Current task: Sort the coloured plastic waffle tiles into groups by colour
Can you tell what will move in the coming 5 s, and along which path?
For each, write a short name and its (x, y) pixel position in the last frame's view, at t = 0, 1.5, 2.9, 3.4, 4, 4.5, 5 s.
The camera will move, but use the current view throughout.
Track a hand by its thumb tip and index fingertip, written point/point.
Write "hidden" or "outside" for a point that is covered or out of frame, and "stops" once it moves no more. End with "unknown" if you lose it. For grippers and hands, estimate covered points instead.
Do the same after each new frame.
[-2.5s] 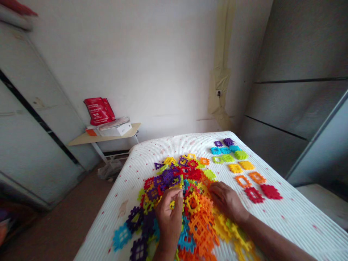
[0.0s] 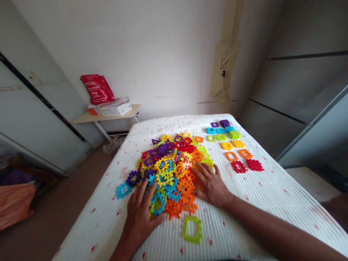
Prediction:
solid yellow waffle tile: hidden hidden (139, 162) (147, 158) (184, 172) (195, 184) (209, 164)
left hand: (162, 210)/(155, 185) (121, 196)/(123, 190) (144, 162)/(144, 159) (140, 158)/(140, 160) (176, 171)/(177, 176) (189, 181)/(188, 186) (183, 179)/(184, 176)
right hand: (193, 192)/(191, 170) (211, 167)/(209, 167) (211, 168)/(208, 170) (211, 167)/(208, 170) (208, 175)/(205, 165) (194, 197)/(191, 173) (210, 172)/(205, 158)

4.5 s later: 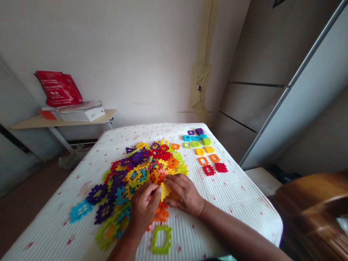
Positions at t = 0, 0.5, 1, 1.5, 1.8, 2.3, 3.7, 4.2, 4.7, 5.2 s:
solid yellow waffle tile: (165, 191) (180, 169) (210, 148) (210, 149) (210, 149) (209, 149) (209, 149) (209, 149) hidden hidden
solid yellow waffle tile: hidden hidden hidden hidden hidden hidden (169, 176) (178, 171) (209, 148) (208, 148)
left hand: (160, 189)/(160, 194) (155, 187)/(156, 184) (152, 187)/(154, 186) (152, 187)/(154, 186) (152, 186)/(154, 189) (126, 178)/(129, 176) (159, 174)/(153, 164) (165, 178)/(157, 166) (159, 179)/(158, 171) (158, 178)/(157, 171)
right hand: (164, 205)/(163, 180) (182, 178)/(177, 164) (213, 151)/(210, 145) (212, 152)/(208, 146) (212, 153)/(208, 147) (189, 172)/(186, 171) (165, 186)/(165, 166) (180, 177)/(174, 162) (214, 152)/(210, 144) (212, 152)/(207, 145)

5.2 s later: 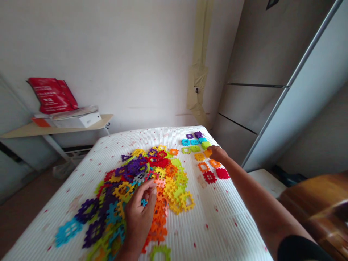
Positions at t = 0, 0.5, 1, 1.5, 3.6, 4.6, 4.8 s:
solid lime green waffle tile: (176, 162) (176, 162) (176, 161) (167, 167) (205, 143) stops
left hand: (154, 191)/(153, 183) (151, 190)/(152, 184) (150, 190)/(152, 185) (149, 190)/(149, 181) (147, 188)/(141, 181) stops
right hand: (212, 157)/(206, 149) (199, 159)/(194, 155) (179, 167)/(175, 158) (173, 167)/(170, 168) (206, 145)/(204, 140) (173, 159)/(166, 152) (170, 160)/(163, 154)

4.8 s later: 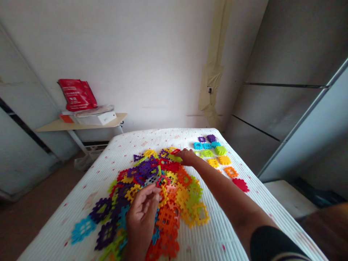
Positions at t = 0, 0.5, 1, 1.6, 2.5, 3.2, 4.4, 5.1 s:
solid lime green waffle tile: (175, 158) (173, 158) (164, 190) (158, 188) (169, 200) (220, 148) stops
solid lime green waffle tile: hidden hidden (159, 181) (159, 184) (158, 189) (158, 189) (158, 189) (155, 192)
left hand: (158, 195)/(154, 187) (155, 195)/(152, 187) (155, 190)/(152, 183) (150, 190)/(145, 183) (162, 196)/(151, 179) (158, 194)/(150, 181) (145, 190)/(140, 182) (149, 191)/(148, 183)
right hand: (181, 164)/(175, 156) (174, 159)/(177, 160) (167, 180)/(166, 185) (162, 187)/(164, 177) (170, 215)/(158, 193) (223, 151)/(218, 143) (194, 160)/(189, 155) (156, 200)/(159, 190)

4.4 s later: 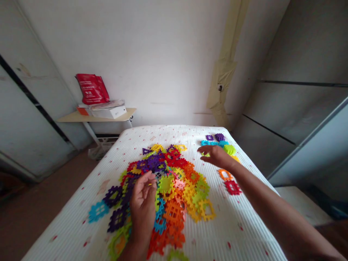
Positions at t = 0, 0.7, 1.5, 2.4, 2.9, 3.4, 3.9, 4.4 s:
solid lime green waffle tile: (165, 184) (164, 184) (168, 182) (191, 160) (229, 147) (227, 147) stops
left hand: (155, 181)/(150, 174) (159, 183)/(157, 176) (164, 185)/(160, 174) (163, 185)/(152, 172) (164, 184)/(155, 172) stops
right hand: (202, 157)/(197, 152) (164, 192)/(167, 183) (171, 184)/(168, 167) (191, 169)/(187, 153) (231, 149)/(227, 141) unknown

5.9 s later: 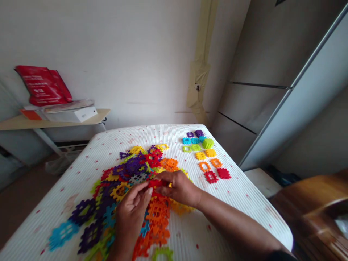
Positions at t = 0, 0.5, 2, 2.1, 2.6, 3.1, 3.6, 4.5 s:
red waffle tile: (157, 183) (160, 191) (211, 178) stops
orange waffle tile: (169, 164) (169, 164) (169, 164) (169, 164) (169, 164) (169, 164) (166, 165) (155, 194)
left hand: (152, 189)/(148, 183) (158, 195)/(154, 200) (158, 196)/(159, 195) (158, 196)/(159, 194) (158, 195)/(159, 195) (155, 193)/(156, 193) (154, 192)/(154, 186) (149, 188)/(143, 177)
right hand: (157, 190)/(152, 185) (159, 205)/(154, 184) (214, 182)/(208, 175) (214, 183)/(208, 175) (200, 175)/(195, 168) (171, 169)/(171, 162) (171, 164)/(169, 159) (156, 207)/(149, 184)

